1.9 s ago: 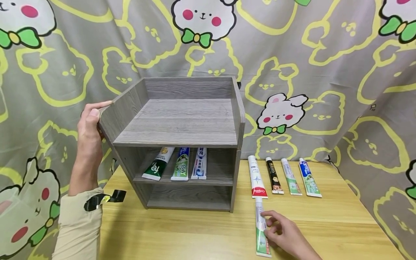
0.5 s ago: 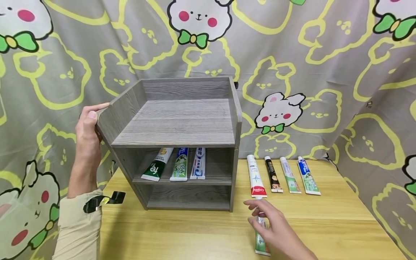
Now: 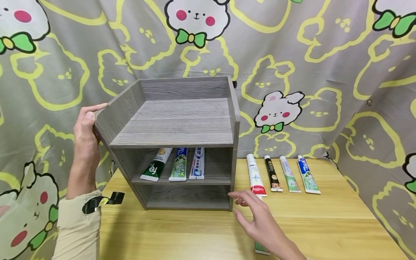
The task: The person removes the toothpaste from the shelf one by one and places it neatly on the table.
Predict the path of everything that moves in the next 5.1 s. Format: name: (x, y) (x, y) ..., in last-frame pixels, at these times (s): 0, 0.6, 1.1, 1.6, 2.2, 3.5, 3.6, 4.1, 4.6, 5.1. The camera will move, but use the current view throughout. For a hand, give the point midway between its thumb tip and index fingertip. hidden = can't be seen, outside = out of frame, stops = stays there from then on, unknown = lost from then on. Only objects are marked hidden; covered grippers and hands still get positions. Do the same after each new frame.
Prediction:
white and blue toothpaste tube: (198, 162) (198, 162) (198, 162) (198, 162) (195, 158) (200, 156) (200, 156) (204, 163) (207, 172) (211, 180)
right hand: (231, 205) (209, 186) (200, 167) (194, 157) (193, 156) (198, 157) (198, 157) (203, 157) (206, 166) (211, 180)

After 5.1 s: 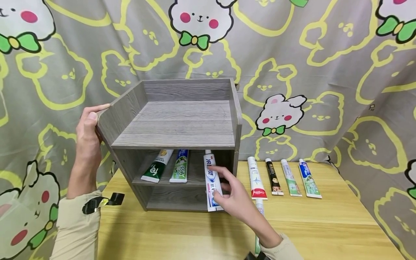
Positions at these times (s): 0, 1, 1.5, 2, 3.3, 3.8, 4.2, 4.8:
white and blue toothpaste tube: (213, 181) (227, 196) (239, 205) (253, 209) (274, 219) (278, 222) (285, 222) (282, 221)
right hand: (212, 182) (225, 198) (236, 207) (250, 209) (280, 218) (287, 222) (291, 222) (288, 226)

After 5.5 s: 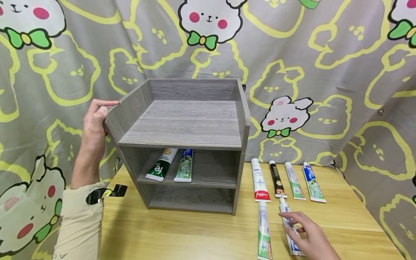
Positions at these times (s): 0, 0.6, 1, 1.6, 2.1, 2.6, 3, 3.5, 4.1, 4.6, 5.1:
blue and green Crest toothpaste tube: (185, 164) (185, 164) (185, 164) (185, 164) (185, 164) (185, 164) (185, 164) (185, 164) (185, 164) (185, 158) (186, 156)
right hand: (283, 223) (266, 224) (254, 223) (231, 212) (214, 197) (203, 181) (193, 171) (185, 158) stops

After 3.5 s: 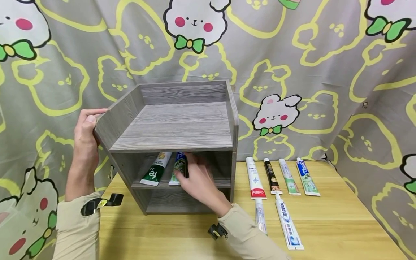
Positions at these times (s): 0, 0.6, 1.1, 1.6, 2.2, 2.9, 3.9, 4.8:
blue and green Crest toothpaste tube: (179, 165) (179, 165) (177, 160) (178, 158) (185, 159) (181, 176) (188, 206) (212, 217)
right hand: (178, 161) (175, 161) (174, 162) (176, 162) (178, 164) (176, 181) (185, 205) (211, 215)

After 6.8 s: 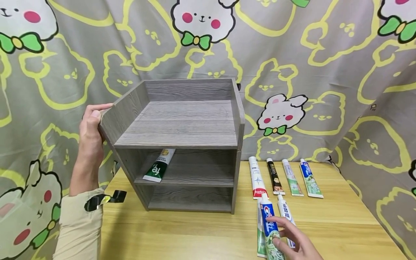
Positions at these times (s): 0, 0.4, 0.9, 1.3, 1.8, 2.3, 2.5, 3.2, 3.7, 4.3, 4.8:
blue and green Crest toothpaste tube: (271, 230) (287, 229) (304, 228) (313, 229) (315, 229) (312, 227) (316, 227) stops
right hand: (269, 227) (285, 224) (302, 220) (311, 222) (312, 222) (309, 225) (308, 227) (306, 221) (290, 217) (270, 211) (245, 207)

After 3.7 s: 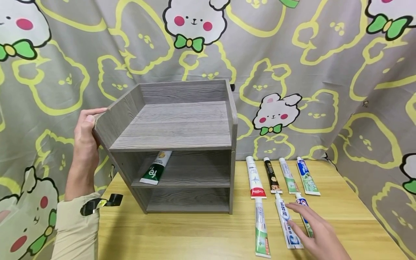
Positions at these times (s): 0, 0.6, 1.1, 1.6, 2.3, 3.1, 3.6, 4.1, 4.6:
right hand: (287, 215) (266, 209) (241, 206) (216, 199) (183, 187) (160, 170) (156, 161) (153, 160) (153, 162)

